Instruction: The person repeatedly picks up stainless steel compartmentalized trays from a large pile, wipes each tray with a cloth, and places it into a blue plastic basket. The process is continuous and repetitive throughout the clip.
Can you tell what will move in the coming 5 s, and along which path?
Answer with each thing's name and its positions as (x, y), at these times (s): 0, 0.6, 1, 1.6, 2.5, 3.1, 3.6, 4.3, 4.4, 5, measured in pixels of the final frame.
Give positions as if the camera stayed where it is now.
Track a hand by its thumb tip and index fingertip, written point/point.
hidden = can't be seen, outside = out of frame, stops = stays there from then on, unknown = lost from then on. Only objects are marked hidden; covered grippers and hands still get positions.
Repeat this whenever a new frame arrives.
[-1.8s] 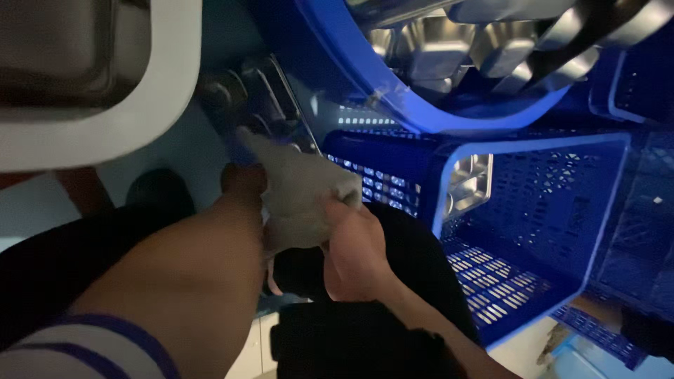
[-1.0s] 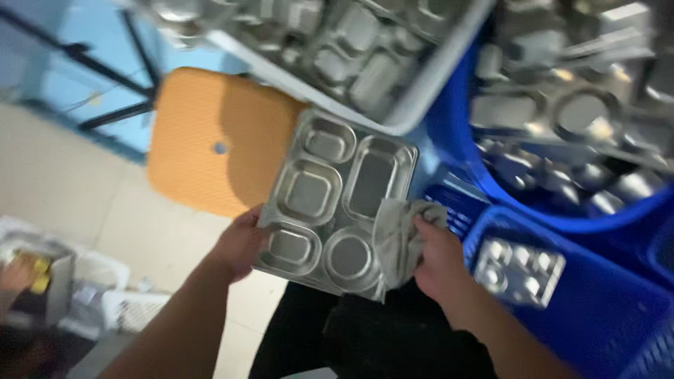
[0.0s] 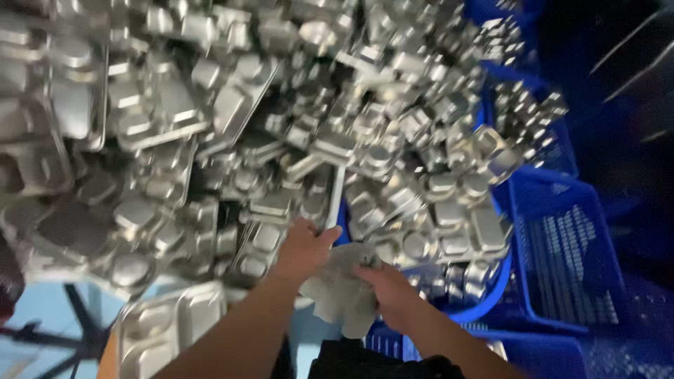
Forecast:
grey wiping cloth: (342, 286) (393, 228) (417, 222) (399, 195) (433, 180) (385, 116) (354, 183) (564, 189) (534, 164) (503, 228)
steel compartment tray: (356, 142) (356, 142) (356, 142) (356, 142) (349, 155) (354, 109) (391, 187) (418, 150) (439, 158) (419, 195)
left hand: (339, 233)/(318, 231) (398, 224)/(395, 211) (432, 260)/(442, 218) (378, 174)/(370, 173) (338, 165)/(345, 162) (359, 96)/(324, 89) (405, 149)/(382, 137) (376, 132)/(403, 141) (391, 137)/(416, 148) (404, 166)/(400, 160)
right hand: (356, 266)/(354, 266) (418, 233)/(415, 215) (455, 204)/(415, 207) (430, 180)/(410, 177) (452, 166)/(434, 166) (354, 138)/(358, 134) (338, 202)/(327, 182) (594, 178)/(592, 160) (499, 169)/(525, 164) (523, 242)/(523, 231)

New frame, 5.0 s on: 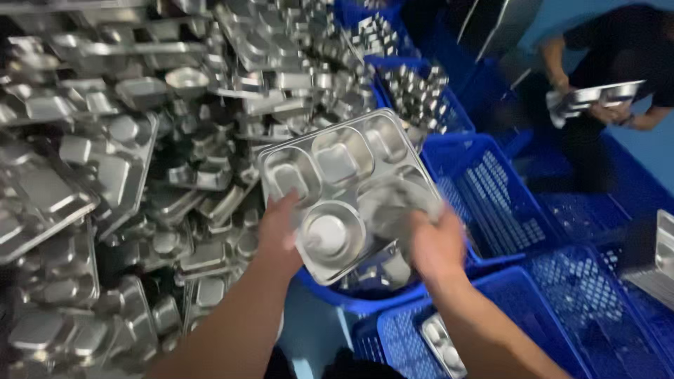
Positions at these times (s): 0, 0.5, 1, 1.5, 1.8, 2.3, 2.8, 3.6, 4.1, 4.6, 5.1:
grey wiping cloth: (398, 207) outside outside outside (389, 313) (317, 265) (335, 246) (335, 185) (344, 168) (280, 125) (337, 198)
steel compartment tray: (342, 195) (412, 303) (438, 361) (456, 320) stops
steel compartment tray: hidden hidden hidden hidden hidden (291, 192) (297, 191) (313, 189) (297, 203) (269, 141) (321, 132)
left hand: (293, 192)/(293, 185) (400, 297)/(378, 284) (421, 340)/(417, 343) (403, 336)/(388, 334) (375, 283)/(365, 285) (281, 238)/(279, 255) (309, 205)/(275, 207) (322, 219)/(303, 201) (265, 139)/(266, 146) (237, 113)/(243, 119) (215, 179)/(152, 134)
right hand: (416, 214)/(415, 202) (444, 359)/(429, 361) outside outside (404, 299)/(392, 292) (341, 239)/(325, 242) (352, 236)/(343, 243) (326, 187)/(326, 198) (335, 164)/(351, 183) (260, 143)/(262, 149) (346, 155)/(337, 146)

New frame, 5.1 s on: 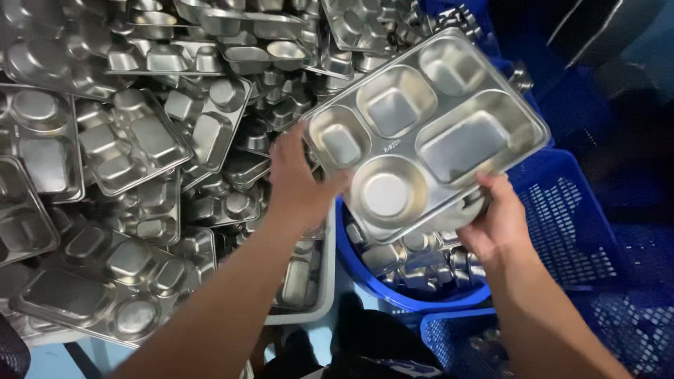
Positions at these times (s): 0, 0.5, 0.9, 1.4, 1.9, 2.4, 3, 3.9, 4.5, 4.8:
grey wiping cloth: (455, 214) (538, 301) outside outside outside outside outside (362, 269) (398, 241) (402, 233)
steel compartment tray: (427, 134) (489, 184) (576, 241) (656, 311) (624, 335) outside (456, 358) stops
steel compartment tray: hidden hidden hidden (384, 194) (384, 194) (384, 194) (384, 194) (384, 194) (373, 201) (369, 211)
left hand: (349, 173)/(302, 118) (413, 198)/(427, 194) (510, 251)/(513, 238) (628, 287)/(632, 289) (623, 315)/(610, 306) (504, 361)/(487, 339) outside/(487, 351) (385, 276)/(391, 263) (392, 227)/(388, 220) (352, 207)/(327, 213)
right hand: (481, 173)/(465, 159) (546, 264)/(541, 252) (587, 355)/(572, 339) outside outside outside outside (408, 255)/(382, 252) (404, 223)/(402, 222) (403, 217)/(401, 217)

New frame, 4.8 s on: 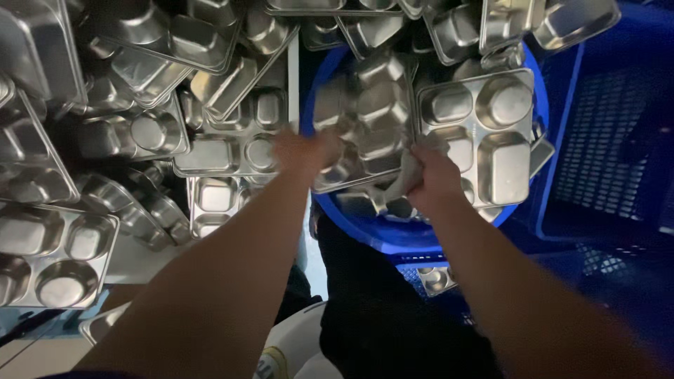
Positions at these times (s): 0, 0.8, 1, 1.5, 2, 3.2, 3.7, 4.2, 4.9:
grey wiping cloth: (411, 168) (350, 47) outside (610, 268) (603, 317) outside outside outside hidden
steel compartment tray: (363, 121) (321, 21) (380, 110) (423, 223) (509, 234) outside hidden outside outside
left hand: (332, 125)/(294, 130) (197, 101)/(247, 87) (194, 334)/(253, 267) outside unknown
right hand: (416, 144)/(412, 141) (333, 39)/outside outside unknown

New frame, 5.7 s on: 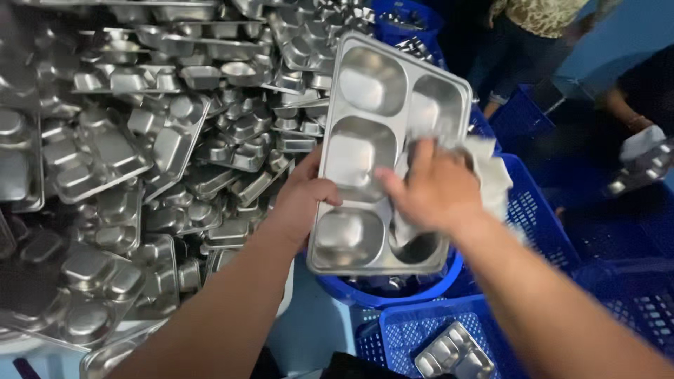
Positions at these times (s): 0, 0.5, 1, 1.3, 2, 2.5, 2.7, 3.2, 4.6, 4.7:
grey wiping cloth: (474, 184) (489, 317) outside outside (389, 311) (298, 255) (296, 256) (331, 228) (376, 164) (371, 143)
steel compartment tray: (388, 156) (384, 198) outside (448, 353) stops
steel compartment tray: hidden hidden (335, 223) (335, 223) (335, 223) (335, 223) (335, 223) (335, 223) (350, 147) (345, 123)
left hand: (332, 197)/(348, 149) (345, 203)/(361, 198) (405, 343)/(404, 337) (448, 346)/(431, 322) (386, 305)/(380, 285) (289, 247)/(305, 230) (295, 224)/(304, 214) (331, 198)/(329, 208) (343, 172)/(343, 160) (347, 168)/(340, 140)
right hand: (380, 174)/(420, 150) (495, 252)/(490, 262) outside outside (406, 303)/(395, 277) (315, 253)/(305, 214) (320, 243)/(320, 228) (338, 199)/(325, 210) (394, 136)/(372, 144) (368, 125)/(355, 126)

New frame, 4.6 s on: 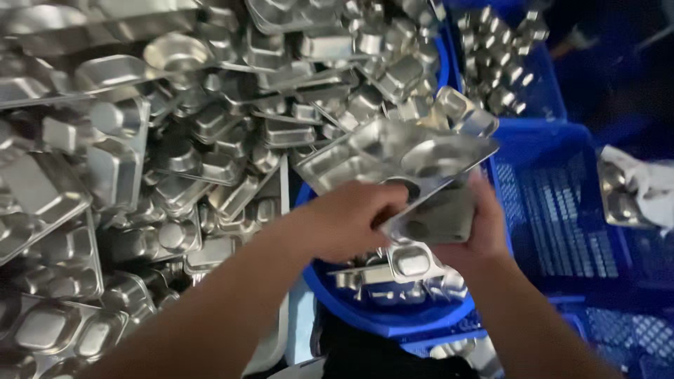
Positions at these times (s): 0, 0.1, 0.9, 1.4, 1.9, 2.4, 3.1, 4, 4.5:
grey wiping cloth: (442, 214) (447, 202) hidden hidden hidden outside hidden outside outside
steel compartment tray: (395, 168) (395, 139) (255, 294) outside outside outside outside (583, 349) (526, 314)
left hand: (391, 244)/(389, 214) (405, 261)/(391, 198) outside/(222, 329) unknown
right hand: (483, 175)/(435, 171) (448, 175)/(415, 158) unknown

